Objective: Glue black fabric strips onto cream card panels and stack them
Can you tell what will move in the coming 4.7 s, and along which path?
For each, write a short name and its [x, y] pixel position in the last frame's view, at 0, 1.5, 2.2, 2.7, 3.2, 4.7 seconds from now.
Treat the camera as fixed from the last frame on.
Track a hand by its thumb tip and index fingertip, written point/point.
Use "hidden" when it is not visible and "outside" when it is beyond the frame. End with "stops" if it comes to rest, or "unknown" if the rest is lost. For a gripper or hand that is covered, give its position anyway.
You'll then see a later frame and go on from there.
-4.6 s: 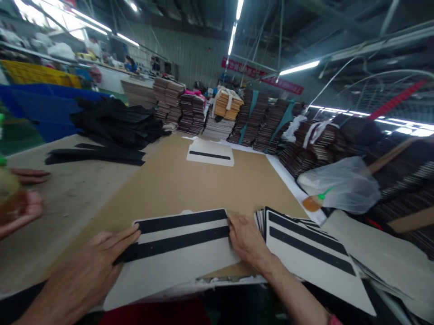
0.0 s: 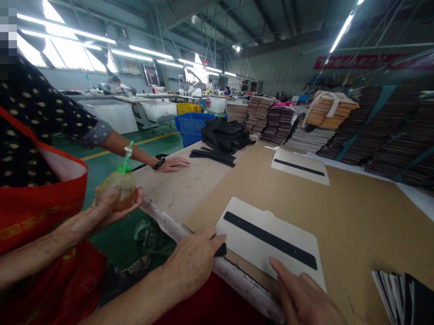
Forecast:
cream card panel with black stripe: [270, 242] [275, 240] [271, 237] [268, 244] [263, 254] [263, 254]
black fabric strip: [173, 263] [172, 256] [174, 255] [170, 258] [194, 309] [180, 227]
left hand: [203, 253]/[225, 240] [218, 244]/[233, 228] [217, 245]/[233, 229] [210, 245]/[222, 231] [245, 309]/[246, 279] [218, 234]/[215, 237]

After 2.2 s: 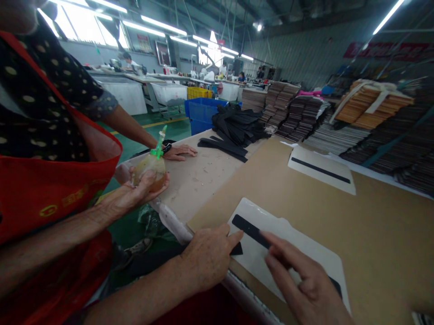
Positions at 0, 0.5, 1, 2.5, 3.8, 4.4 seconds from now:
cream card panel with black stripe: [288, 253] [284, 260] [277, 271] stops
black fabric strip: [175, 258] [170, 262] outside [183, 233] [198, 220] [193, 214]
left hand: [224, 252]/[243, 235] [215, 252]/[230, 236] outside/[266, 322] [230, 248]/[225, 250] [226, 234]/[232, 229] [225, 228]/[235, 226]

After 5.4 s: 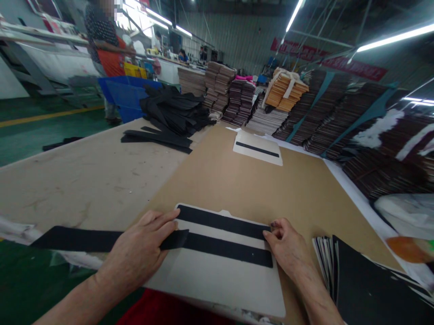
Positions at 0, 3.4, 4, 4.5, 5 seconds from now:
cream card panel with black stripe: [258, 148] [255, 156] [222, 239] [221, 252] [221, 252]
black fabric strip: [224, 223] hidden [386, 284] hidden hidden
black fabric strip: [108, 240] [206, 160] [46, 306] outside [261, 234]
left hand: [168, 239]/[178, 229] [230, 164]/[229, 161] [115, 290]/[159, 251] [220, 281]/[228, 251] [171, 226]/[178, 223]
right hand: [267, 231]/[269, 228] [270, 173]/[271, 173] [261, 303]/[264, 265] outside/[190, 317] [246, 219]/[251, 230]

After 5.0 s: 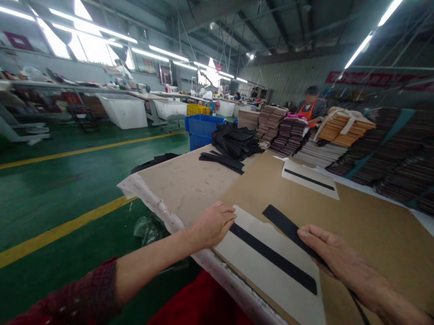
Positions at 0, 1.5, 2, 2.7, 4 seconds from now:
black fabric strip: [312, 248] [276, 232] [272, 233] [269, 231] [267, 231]
left hand: [234, 222]/[236, 223] [233, 221]/[238, 217] [232, 220]/[238, 215] [232, 221]/[238, 215] [248, 244]/[244, 218]
right hand: [298, 230]/[301, 244] [298, 241]/[294, 235] [305, 249]/[314, 252] [308, 249]/[315, 252] [319, 270]/[293, 244]

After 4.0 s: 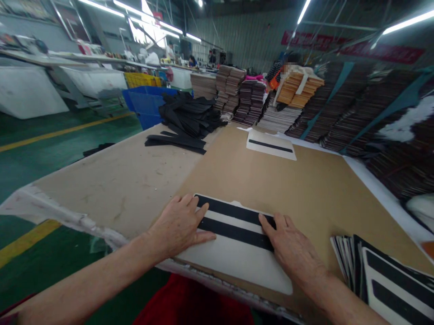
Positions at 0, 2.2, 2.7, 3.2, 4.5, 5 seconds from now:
stack of cream card panels: [271, 144] [271, 144] [269, 143] [269, 146] [240, 214] [233, 214]
left hand: [215, 235]/[209, 206] [262, 175]/[259, 176] [250, 141]/[247, 137] unknown
right hand: [284, 235]/[261, 216] [362, 208]/[347, 197] [287, 147]/[290, 145] [289, 148]/[290, 145] [283, 226]/[284, 212] unknown

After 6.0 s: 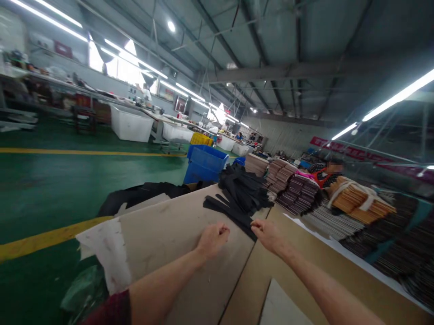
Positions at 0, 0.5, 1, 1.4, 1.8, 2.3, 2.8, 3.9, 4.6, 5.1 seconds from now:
bunch of black fabric strips: hidden hidden hidden hidden hidden hidden [244, 195] [243, 197] [265, 200] [332, 318]
left hand: [226, 231]/[228, 233] [229, 239]/[232, 242] [230, 242]/[234, 245] [231, 242]/[234, 246] [231, 243]/[235, 246] [232, 244]/[236, 247] [232, 245]/[236, 249] [232, 247]/[237, 249] [233, 246]/[236, 249] [292, 304]/[282, 257]
right hand: [253, 227]/[250, 229] [233, 203]/[235, 203] [227, 202]/[230, 200] [228, 202]/[230, 198] [225, 204]/[227, 201] [225, 204]/[228, 204] [229, 197]/[232, 197] [232, 199]/[236, 198] [255, 195]/[257, 195] outside

